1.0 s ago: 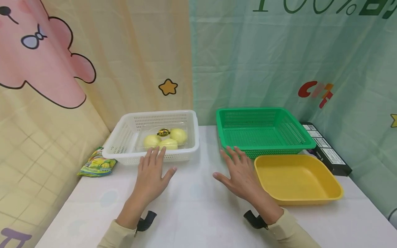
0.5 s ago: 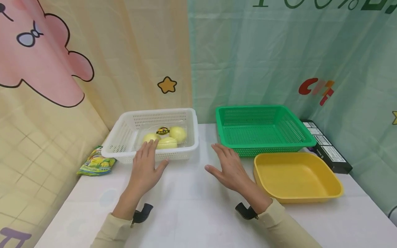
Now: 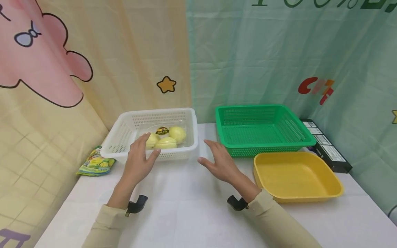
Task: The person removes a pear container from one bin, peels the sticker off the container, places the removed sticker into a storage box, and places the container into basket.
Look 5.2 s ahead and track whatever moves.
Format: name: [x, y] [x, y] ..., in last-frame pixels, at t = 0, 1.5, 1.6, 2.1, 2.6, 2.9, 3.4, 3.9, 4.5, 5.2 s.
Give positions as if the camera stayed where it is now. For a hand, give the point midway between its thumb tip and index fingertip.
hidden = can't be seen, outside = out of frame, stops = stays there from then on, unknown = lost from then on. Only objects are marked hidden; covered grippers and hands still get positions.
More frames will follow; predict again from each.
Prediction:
left hand: [152, 142] [137, 128] [137, 128] [137, 129] [137, 131] [139, 131] [140, 133] stops
right hand: [200, 150] [193, 139] stops

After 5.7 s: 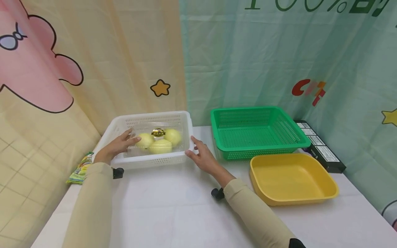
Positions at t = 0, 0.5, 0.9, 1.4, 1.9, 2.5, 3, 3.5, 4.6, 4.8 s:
clear plastic container of pears: [158, 139] [158, 138] [158, 137] [159, 135] [152, 124] [150, 130] [154, 150] [165, 188] [182, 214] [184, 213]
round black and yellow sticker: [158, 132] [160, 130] [161, 129] [160, 129] [152, 116] [150, 119] [152, 139] [162, 178] [179, 204] [182, 204]
left hand: [133, 134] [134, 128] [134, 127] [133, 127] [120, 117] [112, 121] [112, 146] [119, 185] [143, 211] [147, 211]

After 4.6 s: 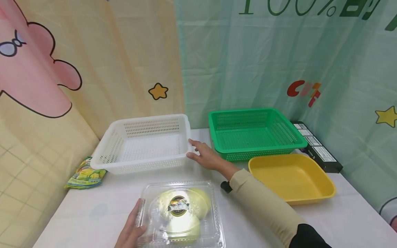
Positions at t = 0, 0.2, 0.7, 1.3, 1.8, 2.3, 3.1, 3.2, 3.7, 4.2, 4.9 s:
clear plastic container of pears: [181, 216] [183, 215] [193, 213] [198, 211] stops
round black and yellow sticker: [178, 206] [181, 206] [191, 202] [195, 200] stops
left hand: [142, 214] [145, 214] [157, 213] [163, 210] stops
right hand: [186, 147] [186, 147] [187, 148] [188, 148] [189, 149] [194, 158] [191, 183] [191, 185] [192, 195] [193, 198] [195, 200]

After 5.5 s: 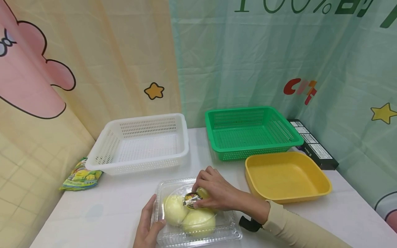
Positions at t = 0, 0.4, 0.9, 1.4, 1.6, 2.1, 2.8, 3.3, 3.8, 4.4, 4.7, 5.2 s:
round black and yellow sticker: [192, 200] [192, 200] [191, 200] [192, 200] [192, 199] [191, 200] [192, 200] [207, 181] [247, 167] [275, 171] [278, 174] [280, 179]
right hand: [192, 202] [193, 202] [193, 203] [193, 203] [194, 205] [197, 205] [197, 202] [210, 183] [250, 169] [280, 174] [282, 176] [283, 180]

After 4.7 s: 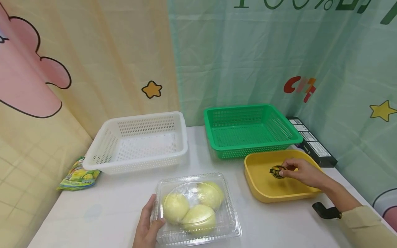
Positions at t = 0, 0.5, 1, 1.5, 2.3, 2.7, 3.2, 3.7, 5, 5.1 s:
round black and yellow sticker: [277, 172] [279, 178] stops
right hand: [282, 175] [283, 178] [282, 180] [281, 181] [278, 179] [279, 174] [279, 159] [292, 137] [291, 132] [291, 132]

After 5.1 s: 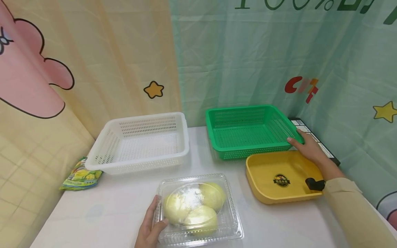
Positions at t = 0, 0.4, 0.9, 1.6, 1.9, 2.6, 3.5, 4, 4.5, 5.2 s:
clear plastic container of pears: [198, 209] [198, 209] [199, 210] [203, 187] [213, 165] [239, 126] [251, 123] [250, 128] [251, 131] [253, 131]
left hand: [161, 209] [162, 208] [162, 207] [163, 182] [172, 161] [203, 120] [225, 113] [226, 118] [228, 121] [230, 128]

